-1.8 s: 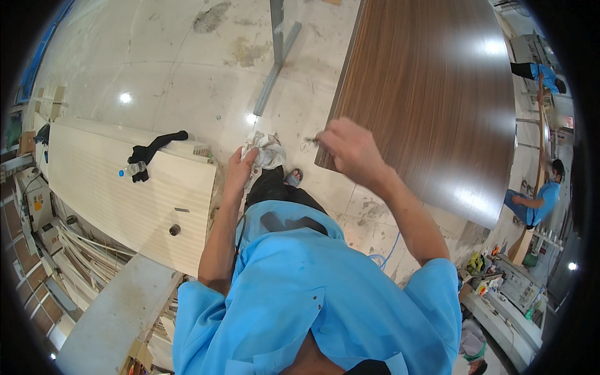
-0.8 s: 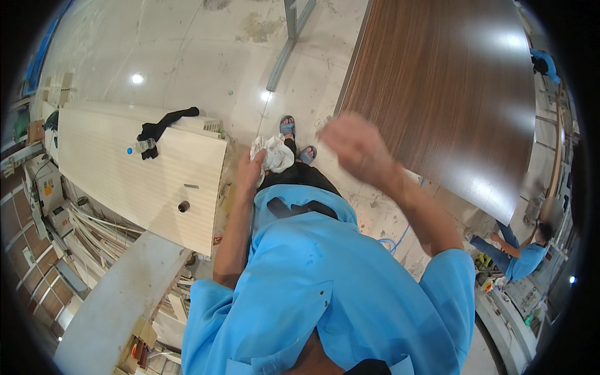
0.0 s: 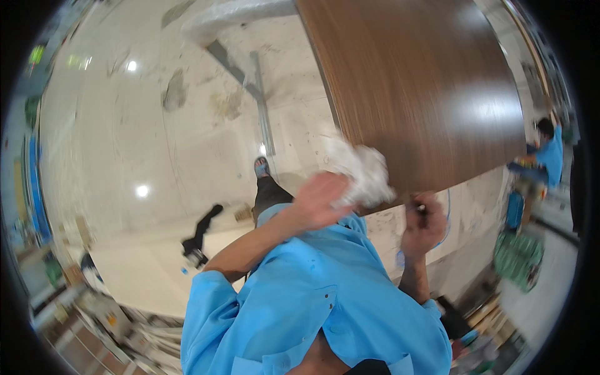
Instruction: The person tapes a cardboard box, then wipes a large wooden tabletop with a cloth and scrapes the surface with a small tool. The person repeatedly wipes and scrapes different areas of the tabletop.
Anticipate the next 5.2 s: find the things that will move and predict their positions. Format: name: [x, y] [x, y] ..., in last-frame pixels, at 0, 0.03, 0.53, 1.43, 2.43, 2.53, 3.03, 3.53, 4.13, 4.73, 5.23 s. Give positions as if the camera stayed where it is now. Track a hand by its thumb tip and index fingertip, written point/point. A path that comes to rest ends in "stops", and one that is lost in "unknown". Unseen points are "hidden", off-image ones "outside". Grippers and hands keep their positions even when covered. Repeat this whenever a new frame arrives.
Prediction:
white cloth rag: [361, 172] [366, 174] [321, 1] [393, 14] [390, 10] [390, 11] [391, 11] [391, 12] stops
small dark metal scraper blade: [420, 210] [427, 211] [388, 231] [343, 182] [344, 222] [343, 221] [347, 223] [346, 222] [359, 220] [359, 214] [360, 208]
left hand: [349, 203]/[352, 197] [349, 208]/[353, 203] [315, 31]/[324, 18] [369, 29]/[387, 25] [366, 20]/[383, 18] [366, 20]/[383, 18] [367, 20]/[385, 18] [368, 21]/[385, 19] [367, 22]/[384, 19] [368, 26]/[385, 23] [370, 30]/[388, 27]
right hand: [406, 201]/[408, 202] [414, 199]/[415, 200] [384, 229]/[389, 222] [335, 183]/[357, 184] [345, 208]/[352, 210] [345, 208]/[351, 208] [346, 209]/[351, 211] [347, 210]/[351, 211] [346, 218]/[364, 222] [319, 155]/[353, 158] [346, 195]/[365, 206]

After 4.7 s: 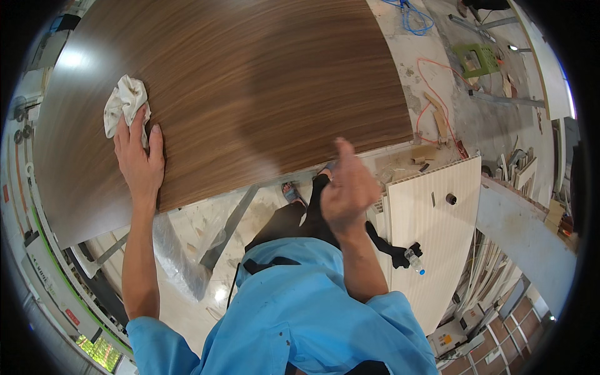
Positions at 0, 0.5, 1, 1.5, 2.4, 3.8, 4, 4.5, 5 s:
white cloth rag: [127, 103] [128, 102] [129, 100] [125, 112] [373, 114] [386, 123] [222, 148] [110, 157] [107, 169]
small dark metal scraper blade: [410, 129] [404, 129] [438, 138] [461, 146] [453, 125] [434, 159] [400, 196] [215, 168] [392, 123]
left hand: [154, 128]/[143, 107] [158, 124]/[147, 103] [159, 121]/[144, 100] [166, 125]/[148, 105] [385, 156]/[389, 144] [363, 145]/[381, 137] [206, 163]/[206, 144] [107, 166]/[102, 164] [106, 173]/[98, 164]
right hand: [335, 174]/[340, 137] [386, 144]/[401, 121] [225, 200]/[209, 177] [452, 154]/[457, 144] [448, 127]/[447, 122] [421, 148]/[423, 139] [394, 190]/[391, 182] [231, 177]/[218, 165] [389, 127]/[400, 114]

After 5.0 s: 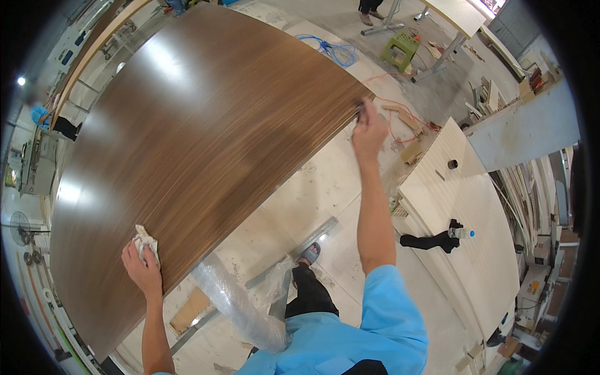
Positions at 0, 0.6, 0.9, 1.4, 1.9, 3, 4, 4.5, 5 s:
white cloth rag: [145, 245] [160, 246] [161, 236] [141, 170] [144, 169] hidden [124, 248] [121, 251] [122, 244]
small dark metal scraper blade: [361, 108] [322, 140] [217, 224] [229, 216] [179, 277] hidden [152, 306] [144, 314] [186, 271]
left hand: [145, 248]/[135, 241] [158, 249]/[149, 237] [157, 237]/[151, 223] [140, 173]/[134, 163] [142, 173]/[135, 166] [143, 170]/[139, 162] [124, 249]/[118, 235] [120, 253]/[113, 240] [121, 248]/[114, 234]
right hand: [361, 112]/[361, 99] [330, 150]/[321, 133] [231, 235]/[216, 221] [239, 230]/[224, 214] [194, 287]/[177, 273] [161, 318]/[145, 305] [161, 314]/[148, 302] [156, 322]/[139, 310] [153, 322]/[142, 312]

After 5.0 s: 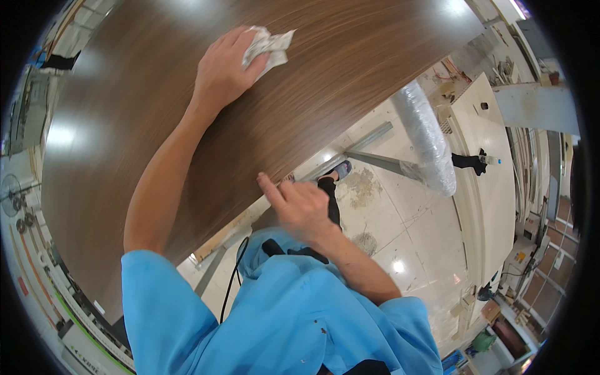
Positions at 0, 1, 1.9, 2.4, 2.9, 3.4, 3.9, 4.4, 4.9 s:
white cloth rag: [268, 49] [391, 76] [419, 4] outside outside outside [170, 112] [180, 119] [203, 82]
small dark metal scraper blade: [380, 90] [472, 33] [470, 109] [476, 36] [465, 47] [468, 49] [436, 93] [367, 170] [423, 153]
left hand: [264, 54]/[257, 33] [384, 100]/[405, 71] [464, 6]/[462, 3] outside outside outside [171, 124]/[156, 108] [177, 139]/[175, 115] [200, 98]/[197, 77]
right hand: [286, 188]/[272, 168] [472, 33]/[474, 29] [467, 104]/[463, 105] [476, 38]/[477, 32] [467, 52]/[465, 43] [468, 58]/[466, 44] [357, 124]/[352, 101] [362, 178]/[365, 165] [417, 149]/[416, 144]

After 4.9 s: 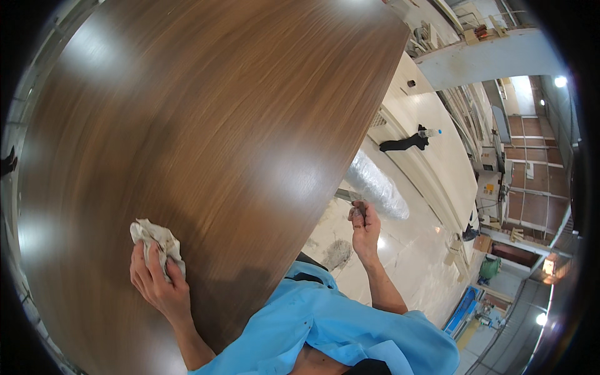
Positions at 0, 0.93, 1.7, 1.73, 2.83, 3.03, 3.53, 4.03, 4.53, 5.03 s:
white cloth rag: [158, 244] [132, 317] [125, 321] [124, 321] [119, 307] [116, 301] [130, 317] [129, 357] [130, 359] [135, 367]
small dark metal scraper blade: [361, 211] [300, 226] [239, 300] [243, 295] [244, 296] [249, 274] [211, 324] [186, 357] [177, 372] [201, 346]
left hand: [165, 260]/[152, 243] [147, 322]/[130, 318] [133, 325]/[120, 322] [133, 326]/[120, 322] [136, 310]/[123, 306] [135, 305]/[122, 300] [143, 320]/[133, 315] [140, 358]/[131, 355] [141, 360]/[131, 357] [142, 369]/[133, 368]
right hand: [355, 210]/[353, 204] [303, 230]/[293, 216] [248, 301]/[238, 300] [253, 295]/[243, 294] [242, 299]/[233, 288] [250, 279]/[246, 267] [208, 330]/[202, 317] [188, 359]/[180, 356] [183, 372]/[173, 373] [208, 347]/[199, 346]

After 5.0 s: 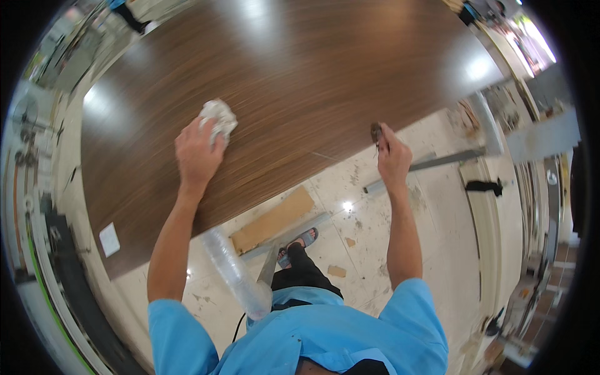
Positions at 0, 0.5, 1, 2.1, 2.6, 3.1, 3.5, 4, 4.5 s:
white cloth rag: [218, 120] [211, 123] [214, 123] [206, 124] [177, 128] [176, 129] [180, 127] [282, 129] [313, 190]
small dark metal scraper blade: [376, 133] [365, 137] [375, 133] [427, 112] [421, 112] [414, 113] [421, 111] [413, 152] [389, 140]
left hand: [218, 135]/[213, 119] [208, 138]/[206, 121] [212, 138]/[209, 121] [201, 137]/[198, 121] [180, 142]/[171, 127] [181, 142]/[170, 130] [184, 140]/[173, 129] [284, 154]/[277, 134] [317, 185]/[307, 177]
right hand: [382, 138]/[381, 125] [373, 144]/[371, 130] [376, 140]/[377, 128] [430, 119]/[429, 105] [375, 160]/[370, 143] [419, 114]/[420, 112] [421, 117]/[421, 114] [404, 158]/[405, 151] [381, 141]/[377, 133]

